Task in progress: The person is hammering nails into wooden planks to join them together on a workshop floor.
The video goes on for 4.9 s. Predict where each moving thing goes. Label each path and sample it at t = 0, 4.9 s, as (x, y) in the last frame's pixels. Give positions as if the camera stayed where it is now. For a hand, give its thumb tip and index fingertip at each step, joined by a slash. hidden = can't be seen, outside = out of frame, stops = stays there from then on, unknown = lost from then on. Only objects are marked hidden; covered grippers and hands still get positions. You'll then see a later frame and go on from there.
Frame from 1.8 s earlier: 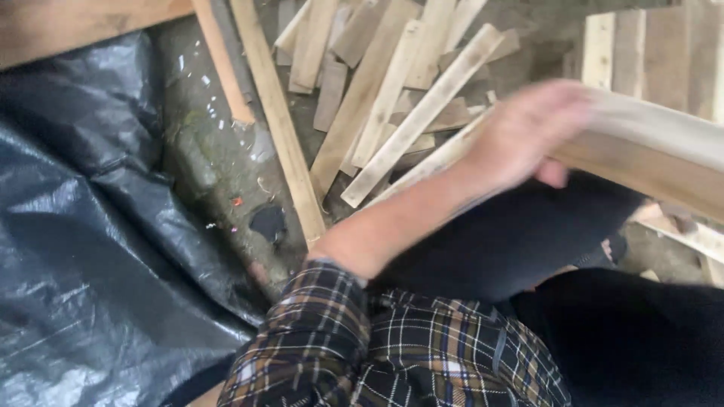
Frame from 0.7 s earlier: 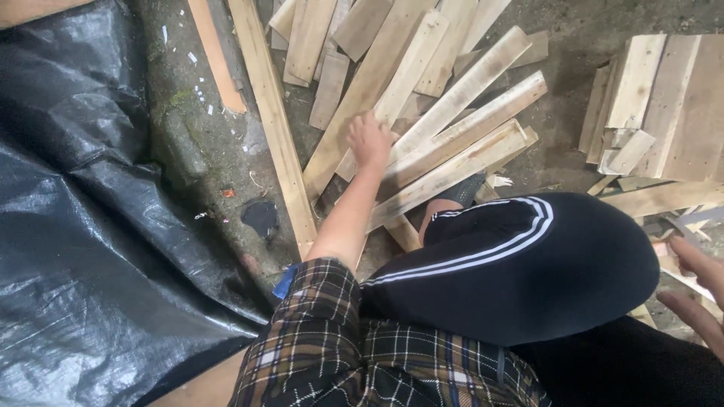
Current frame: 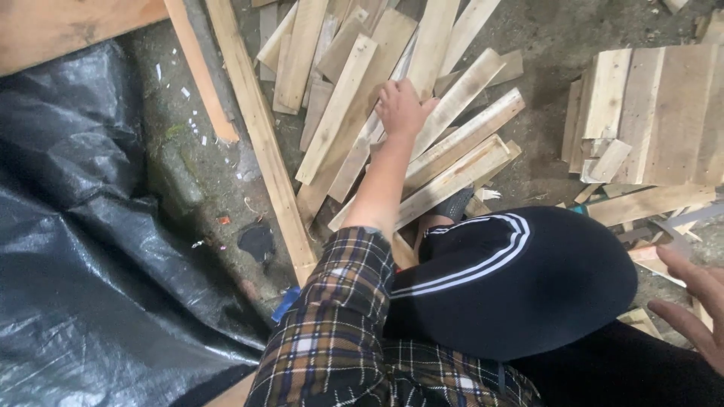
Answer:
narrow pale wooden slat: (336, 110) (360, 169)
wide flat wooden slat: (432, 43) (380, 36)
left hand: (434, 96)/(408, 90) (367, 131)/(362, 112)
right hand: (656, 303)/(664, 243) outside

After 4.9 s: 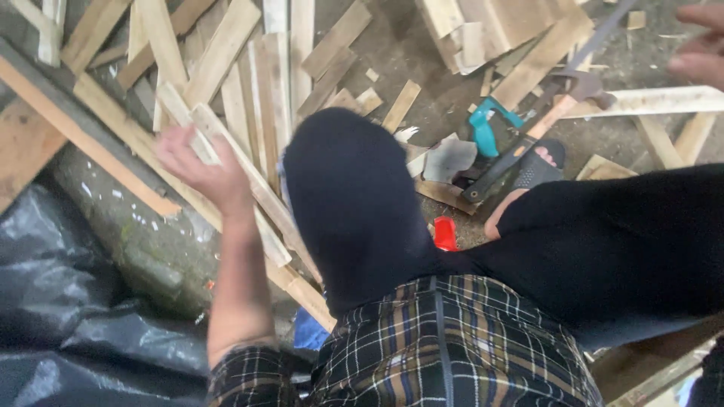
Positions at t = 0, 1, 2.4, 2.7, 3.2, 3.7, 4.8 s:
narrow pale wooden slat: (221, 172) hidden hidden (183, 132) stops
slatted wooden box: (492, 17) (492, 17) (492, 17) (477, 6) outside (490, 10) (430, 17)
small pale wood piece: (473, 45) (473, 45) (460, 47) (453, 41) hidden hidden (470, 61)
left hand: (213, 138)/(192, 124) (114, 27)/(84, 8) (208, 30)/(182, 7) (215, 33)/(185, 8) (210, 25)/outside (208, 52)/(180, 21) (228, 18)/outside
right hand: (671, 66)/(682, 8) (483, 46)/(508, 7) (457, 68)/(480, 48) (436, 59)/(467, 36) (424, 22)/outside (439, 64)/(442, 34) outside

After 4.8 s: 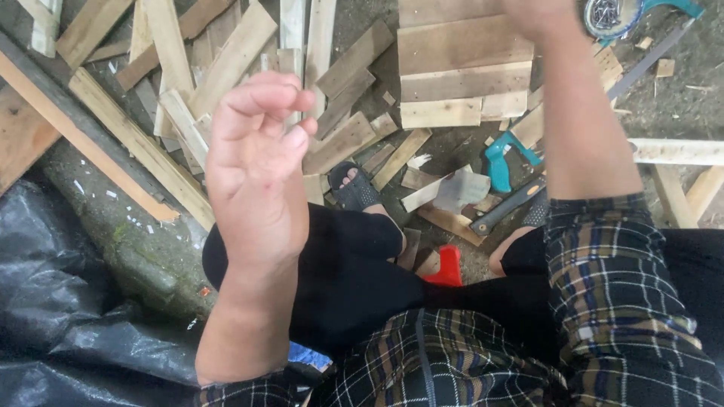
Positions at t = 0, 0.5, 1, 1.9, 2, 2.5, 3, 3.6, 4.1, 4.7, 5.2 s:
left hand: (301, 133)/(286, 101) (343, 168)/(328, 137) (397, 99)/(399, 62) (441, 23)/outside (447, 21)/outside (450, 21)/outside (448, 19)/outside (448, 22)/outside (451, 27)/outside (448, 42)/(448, 11) (401, 98)/(401, 65)
right hand: (499, 8)/outside (580, 96)/(582, 93) (630, 35)/(630, 22) (621, 30)/(614, 32) (622, 26)/(616, 33) (594, 19)/outside (602, 19)/(602, 9) (597, 18)/(597, 23) (592, 11)/(597, 17) outside (630, 31)/(639, 12)

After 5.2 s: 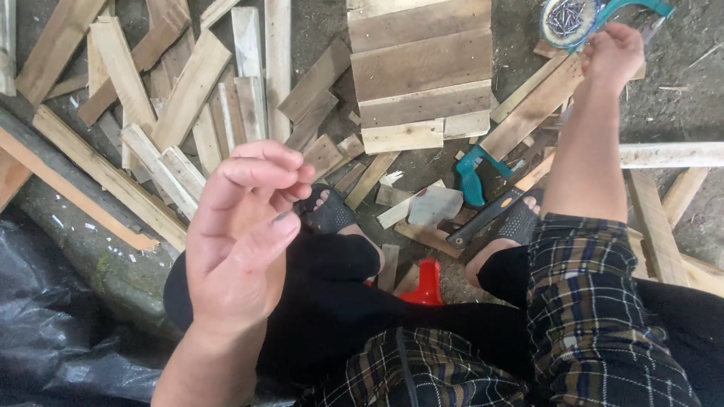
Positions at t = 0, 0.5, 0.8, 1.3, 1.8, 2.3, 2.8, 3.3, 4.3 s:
slatted wooden box: (421, 66) (421, 66) (421, 66) (421, 66) (421, 66) (421, 66) (421, 66) (421, 66) (415, 81)
left hand: (292, 217)/(288, 185) (304, 179)/(300, 145) (298, 159)/(294, 125) (292, 172)/(287, 138) (281, 228)/(278, 200) (257, 278)/(239, 270) (377, 239)/(365, 230) (418, 150)/(422, 139) (456, 141)/(452, 150)
right hand: (594, 43)/(602, 23) (559, 29)/(553, 27) (559, 37)/(554, 23) (587, 10)/(587, 4) (565, 31)/(580, 22) (472, 126)/(474, 128) (458, 126)/(460, 135) (449, 129)/(456, 134) (517, 173)/(545, 176)

